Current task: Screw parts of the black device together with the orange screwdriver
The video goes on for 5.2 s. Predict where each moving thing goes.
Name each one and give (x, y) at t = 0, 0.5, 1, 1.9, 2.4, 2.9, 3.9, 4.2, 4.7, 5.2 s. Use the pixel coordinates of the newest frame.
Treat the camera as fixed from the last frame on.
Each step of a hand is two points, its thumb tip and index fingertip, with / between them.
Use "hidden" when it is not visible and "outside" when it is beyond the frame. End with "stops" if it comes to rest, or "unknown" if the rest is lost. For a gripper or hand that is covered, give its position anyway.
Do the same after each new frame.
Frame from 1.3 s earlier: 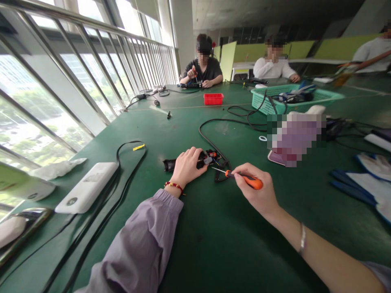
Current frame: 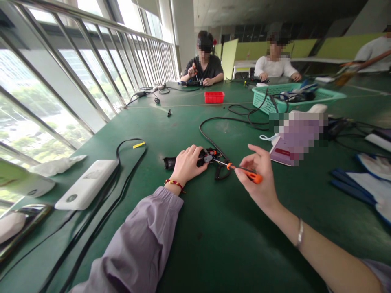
orange screwdriver: (241, 172) (233, 175) (222, 187) (223, 184) (234, 157) (233, 161) (228, 165) (226, 167) (224, 169) (207, 165)
black corded device: (193, 160) (192, 159) (166, 161) (129, 154) (201, 156) (200, 152) (195, 152) (192, 153) stops
left hand: (205, 162)/(203, 151) (203, 160)/(199, 144) (176, 161)/(170, 160) (139, 153)/(133, 147) (207, 161)/(206, 152) (161, 155)/(165, 151) (179, 160)/(180, 161) (196, 157)/(197, 157) stops
right hand: (236, 169)/(243, 150) (225, 177)/(221, 171) (217, 195)/(210, 186) (215, 192)/(211, 185) (225, 165)/(225, 153) (224, 169)/(224, 156) (221, 173)/(219, 162) (220, 176)/(215, 165) (219, 178)/(214, 167) (203, 174)/(196, 161)

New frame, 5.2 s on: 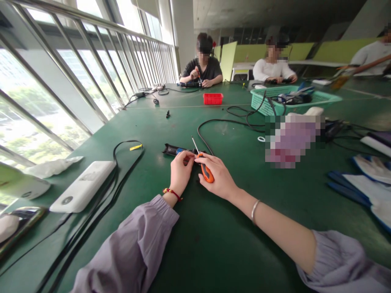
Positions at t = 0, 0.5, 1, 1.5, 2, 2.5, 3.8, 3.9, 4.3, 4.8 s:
orange screwdriver: (205, 167) (203, 167) (226, 154) (227, 156) (225, 141) (222, 144) (218, 139) (220, 143) (220, 144) (220, 140)
left hand: (193, 158)/(196, 158) (192, 157)/(196, 155) (199, 159)/(201, 158) (197, 160)/(194, 149) (196, 164)/(188, 155) stops
right hand: (200, 176)/(193, 163) (200, 177)/(193, 164) (218, 158)/(220, 149) (223, 155)/(225, 151) (224, 134)/(228, 142) (219, 139)/(223, 145) (214, 143)/(214, 128) (212, 140)/(213, 134) (215, 133)/(216, 142) (215, 141)/(214, 126)

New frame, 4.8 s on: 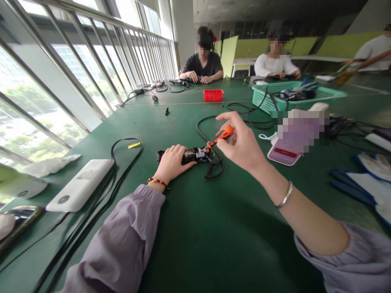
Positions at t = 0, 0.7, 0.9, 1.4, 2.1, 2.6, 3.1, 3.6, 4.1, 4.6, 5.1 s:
orange screwdriver: (220, 138) (222, 143) (222, 143) (218, 138) (220, 140) (221, 143) (219, 133) (227, 136) (226, 135) (225, 139) (226, 131)
black corded device: (186, 156) (185, 156) (186, 156) (185, 156) (186, 156) (185, 157) (186, 156) (193, 153) stops
left hand: (196, 163)/(187, 154) (196, 163)/(187, 154) (196, 162)/(187, 154) (196, 163)/(187, 154) (196, 162)/(187, 154) (196, 162)/(188, 154) (197, 162)/(189, 153) (203, 158)/(195, 151) stops
right hand: (215, 138)/(214, 123) (212, 137)/(215, 125) (213, 137)/(215, 131) (214, 138)/(217, 114) (213, 140)/(215, 129) (211, 138)/(214, 140) (213, 139)/(213, 126) (223, 125)/(227, 136) (218, 137)/(220, 119) (216, 132)/(216, 133) (220, 133)/(221, 116)

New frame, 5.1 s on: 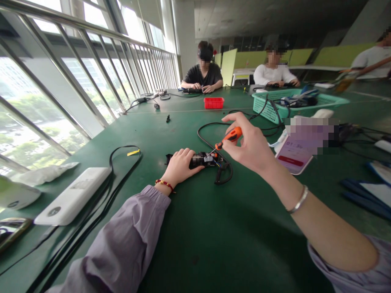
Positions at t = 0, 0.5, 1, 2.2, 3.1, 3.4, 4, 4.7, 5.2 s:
orange screwdriver: (227, 139) (228, 144) (227, 142) (228, 145) (228, 146) (226, 141) (223, 138) (225, 141) (219, 179)
right hand: (221, 141)/(221, 124) (223, 134)/(224, 140) (219, 138)/(223, 121) (220, 139)/(221, 137) (217, 139)/(221, 136) (216, 143)/(221, 124) (219, 143)/(221, 121) (224, 137)/(224, 128) (210, 183)/(207, 177)

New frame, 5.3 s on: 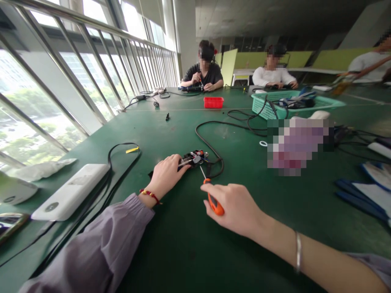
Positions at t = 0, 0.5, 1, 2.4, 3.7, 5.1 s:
orange screwdriver: (212, 196) (207, 203) (211, 194) (230, 165) (229, 166) (219, 173)
black corded device: (180, 164) (118, 159) (127, 155) (195, 154) (196, 154) (191, 156)
left hand: (188, 165)/(181, 165) (131, 156)/(115, 148) (135, 158)/(132, 147) (151, 162)/(158, 158) (182, 174)/(187, 173) (197, 161)/(198, 160)
right hand: (207, 200)/(202, 192) (206, 212)/(196, 202) (208, 204)/(199, 194) (225, 173)/(223, 161) (223, 174)/(221, 162) (217, 184)/(210, 172)

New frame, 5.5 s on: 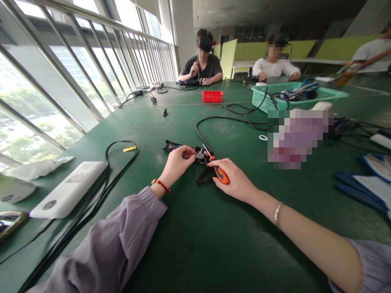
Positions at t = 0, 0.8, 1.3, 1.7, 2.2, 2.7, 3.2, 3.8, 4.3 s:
orange screwdriver: (217, 168) (217, 168) (217, 168) (221, 165) (226, 162) (225, 130) (220, 128) (218, 128) (219, 134)
left hand: (194, 156)/(195, 155) (197, 154)/(197, 154) (195, 153)/(197, 154) (201, 157)/(206, 155) (204, 160)/(209, 157) (194, 155)/(191, 143) stops
right hand: (216, 179)/(208, 168) (215, 180)/(208, 167) (215, 179)/(208, 167) (217, 174)/(213, 159) (220, 166)/(224, 160) (222, 127)/(225, 129) (218, 124)/(221, 127) (215, 127)/(215, 117) (213, 122)/(216, 128)

